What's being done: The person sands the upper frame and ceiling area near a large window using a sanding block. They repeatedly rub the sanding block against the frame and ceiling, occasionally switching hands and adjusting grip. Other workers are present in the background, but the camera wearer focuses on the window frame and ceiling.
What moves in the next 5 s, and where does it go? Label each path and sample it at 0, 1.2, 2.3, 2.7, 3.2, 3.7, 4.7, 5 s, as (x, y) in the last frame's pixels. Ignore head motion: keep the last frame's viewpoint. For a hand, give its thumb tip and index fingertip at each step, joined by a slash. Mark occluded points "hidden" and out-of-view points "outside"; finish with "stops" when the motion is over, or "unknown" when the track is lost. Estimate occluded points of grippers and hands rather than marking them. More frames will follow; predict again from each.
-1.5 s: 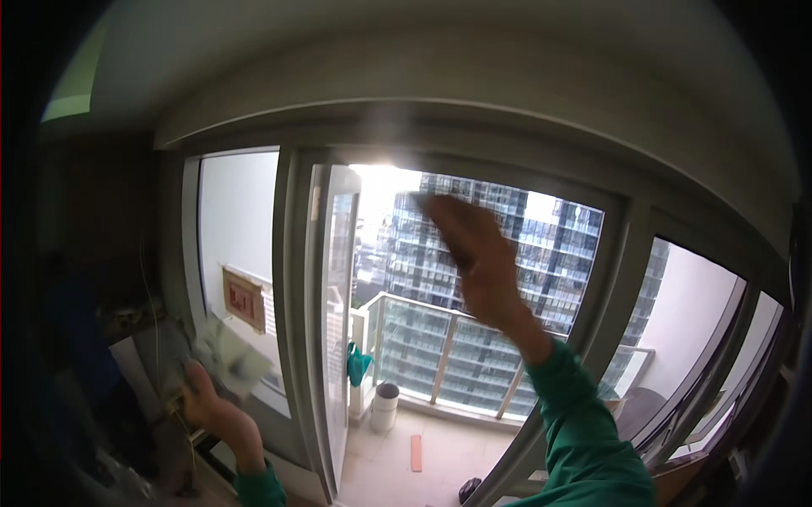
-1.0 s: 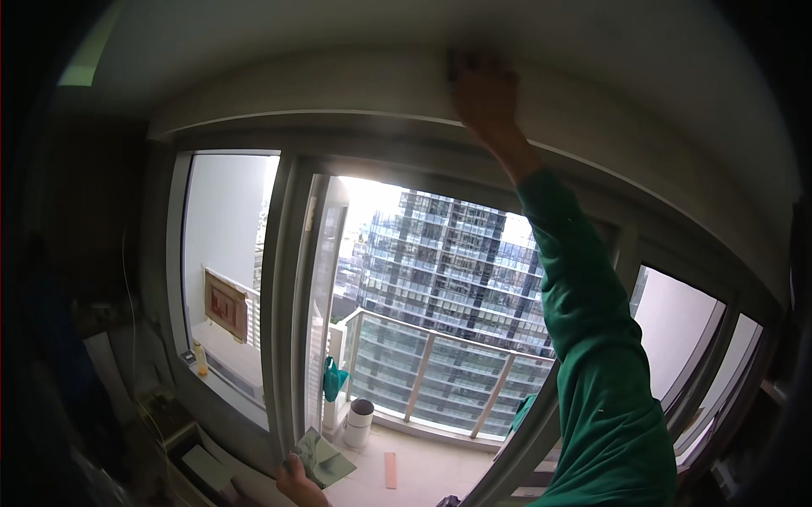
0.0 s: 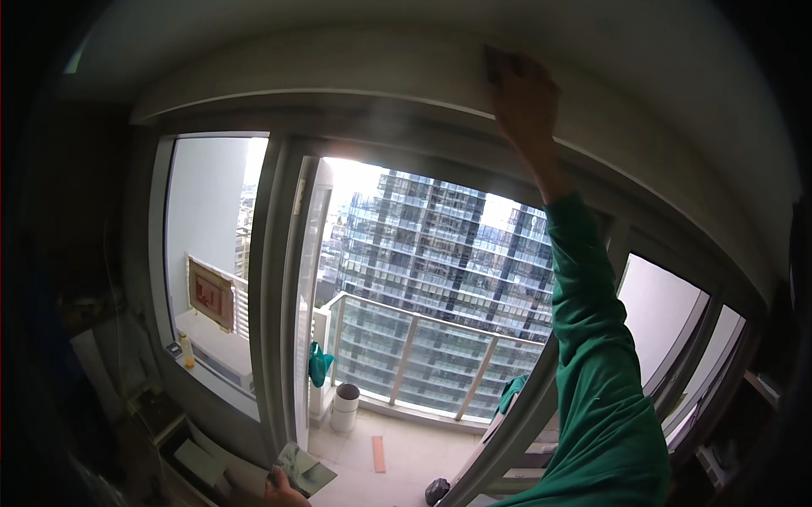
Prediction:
putty-covered metal scraper blade: (304, 470) (327, 464) (306, 472) (302, 470) (295, 483) (322, 472) (291, 422) (290, 428)
metal scraper blade with dark grip: (499, 66) (558, 84) (421, 44) (424, 42) (406, 63) (518, 49) (355, 387) (313, 405)
left hand: (281, 468)/(286, 466) (305, 461)/(304, 457) (281, 469)/(291, 472) (278, 469)/(283, 468) (270, 483)/(274, 481) (300, 470)/(303, 464) (267, 419)/(274, 411) (260, 433)/(265, 429)
right hand: (501, 84)/(502, 58) (567, 95)/(562, 63) (421, 51)/(426, 37) (426, 46)/(434, 39) (438, 55)/(405, 46) (529, 52)/(516, 50) (371, 393)/(364, 376) (324, 410)/(315, 391)

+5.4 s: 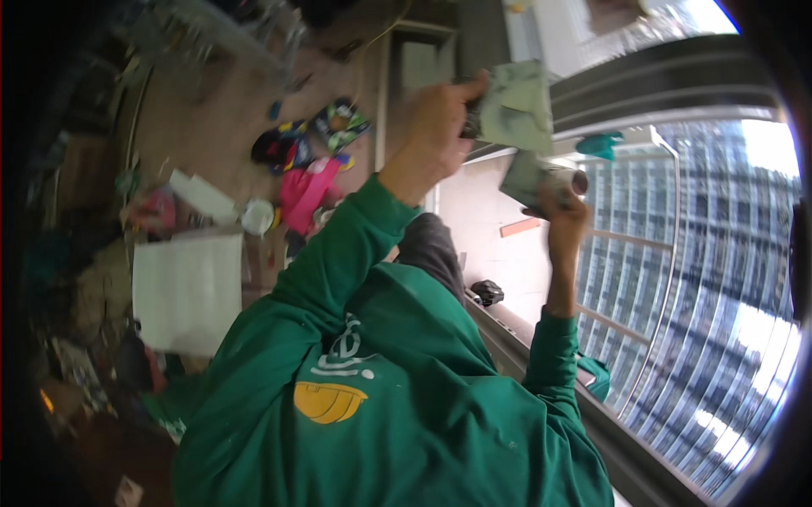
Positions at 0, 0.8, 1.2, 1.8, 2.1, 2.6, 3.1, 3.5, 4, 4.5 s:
putty-covered metal scraper blade: (510, 106) (436, 81) (459, 85) (370, 161) (336, 195) (326, 229) (322, 229) (327, 228) (329, 224) (318, 235)
metal scraper blade with dark grip: (533, 183) (496, 129) (502, 99) (412, 135) (352, 188) (343, 233) (349, 229) (370, 244) stops
left hand: (483, 87)/(490, 91) (420, 83)/(420, 78) (463, 106)/(459, 96) (359, 149)/(362, 147) (334, 194)/(344, 190) (324, 229)/(326, 232) (322, 237)/(318, 235) (328, 236)/(327, 232) (328, 237)/(332, 229) (314, 241)/(312, 237)
right hand: (546, 185)/(541, 173) (520, 129)/(513, 121) (516, 96)/(512, 95) (420, 145)/(420, 132) (355, 215)/(347, 188) (360, 250)/(355, 239) (359, 230)/(358, 224) (374, 243)/(376, 244) stops

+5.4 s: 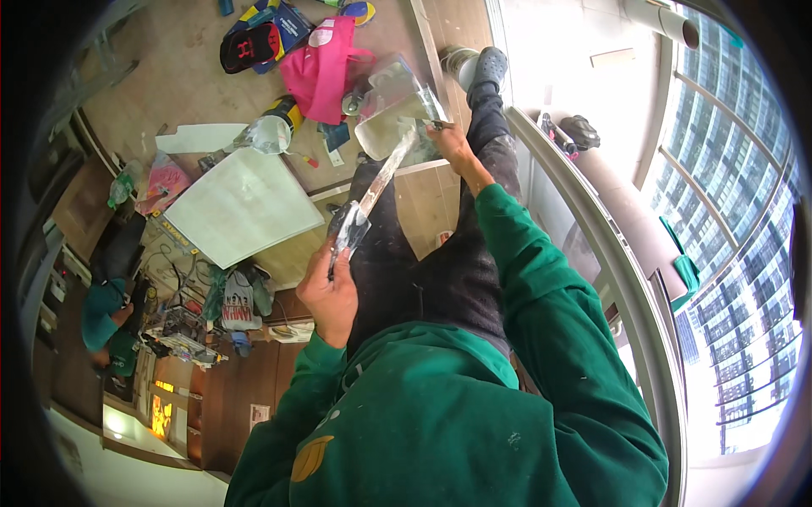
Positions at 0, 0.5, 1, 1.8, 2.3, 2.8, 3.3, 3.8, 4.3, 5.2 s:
putty-covered metal scraper blade: (350, 228) (369, 218) (358, 136) (656, 417) (746, 438) (721, 404) hidden hidden hidden outside
metal scraper blade with dark grip: (425, 134) (415, 144) (422, 163) (671, 465) hidden (674, 463) (680, 454) hidden hidden hidden
putty mixing stick: (384, 175) (378, 180) (367, 125) hidden hidden hidden hidden hidden hidden hidden
left hand: (343, 253)/(335, 235) (367, 235)/(360, 215) (352, 146)/(347, 142) (630, 483)/(713, 409) unknown
right hand: (425, 127)/(426, 131) (423, 137)/(425, 132) (435, 154)/(433, 148) (633, 442)/(642, 497) unknown

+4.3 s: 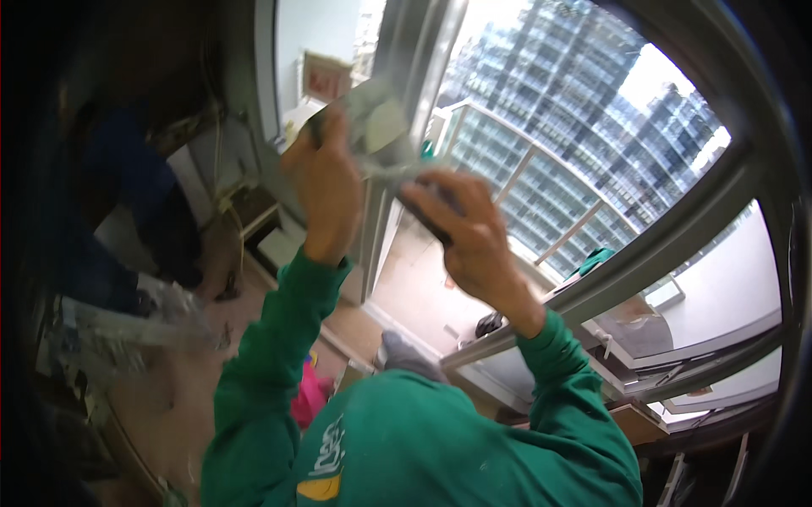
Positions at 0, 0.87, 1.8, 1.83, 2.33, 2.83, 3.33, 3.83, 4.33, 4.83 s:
putty-covered metal scraper blade: (368, 127) (381, 247) (393, 258) (398, 260) (409, 260) (368, 275) (376, 271) (401, 269) (393, 271) (360, 289)
metal scraper blade with dark grip: (419, 193) hidden hidden hidden hidden hidden hidden hidden hidden outside
left hand: (335, 115)/(340, 117) (343, 230)/(356, 233) (363, 245)/(376, 247) (368, 244)/(381, 246) (381, 239)/(395, 245) (338, 260)/(355, 261) (341, 258)/(356, 259) (372, 252)/(386, 255) (362, 256)/(376, 258) (330, 275)/(343, 275)

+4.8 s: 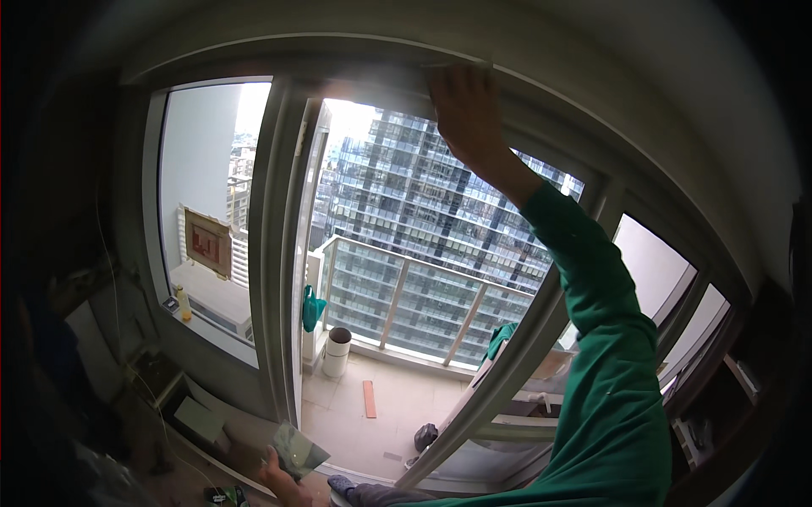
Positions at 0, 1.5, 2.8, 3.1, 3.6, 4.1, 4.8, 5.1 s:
putty-covered metal scraper blade: (298, 452) (337, 421) (373, 356) (364, 393) (374, 339) (373, 343) (408, 305) (421, 276)
metal scraper blade with dark grip: (454, 68) (536, 305) (411, 363) (414, 368) (456, 365) (643, 184) (543, 295) (511, 308)
left hand: (265, 446)/(277, 444) (308, 402)/(324, 395) (365, 367)/(368, 368) (337, 374)/(350, 371) (344, 322)/(368, 322) (345, 319)/(368, 320) (380, 281)/(395, 279) (393, 253)/(400, 254)
right hand: (447, 91)/(434, 65) (544, 315)/(539, 300) (428, 351)/(421, 349) (421, 382)/(412, 368) (463, 383)/(455, 368) (648, 183)/(681, 164) (556, 318)/(554, 296) (523, 336)/(520, 311)

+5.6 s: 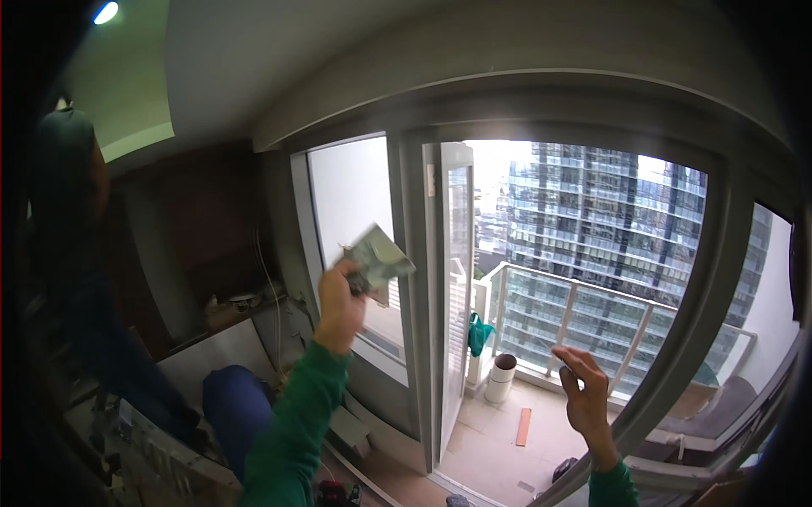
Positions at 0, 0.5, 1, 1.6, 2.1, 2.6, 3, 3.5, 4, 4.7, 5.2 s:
putty-covered metal scraper blade: (377, 260) (347, 62) (369, 57) (316, 61) (420, 27) (331, 70) (336, 66) (310, 81) (364, 44) (396, 24) (341, 80)
metal scraper blade with dark grip: (558, 355) (542, 367) (531, 407) (497, 403) (515, 407) (510, 417) (505, 421) (497, 419) (506, 429) (494, 429) (506, 433)
left hand: (357, 258)/(360, 249) (340, 69)/(338, 65) (365, 71)/(367, 61) (330, 55)/(328, 50) outside/(427, 1) (329, 66)/(329, 54) (343, 52)/(341, 48) (301, 82)/(303, 73) (369, 35)/(366, 29) (384, 30)/(386, 22) (341, 87)/(336, 85)
right hand: (566, 371)/(560, 350) (546, 375)/(542, 364) (534, 412)/(529, 411) (508, 412)/(506, 411) (517, 419)/(512, 416) (515, 427)/(511, 424) (513, 436)/(508, 432) (502, 427)/(497, 425) (510, 442)/(507, 441) (504, 446)/(500, 445) (512, 449)/(509, 449)

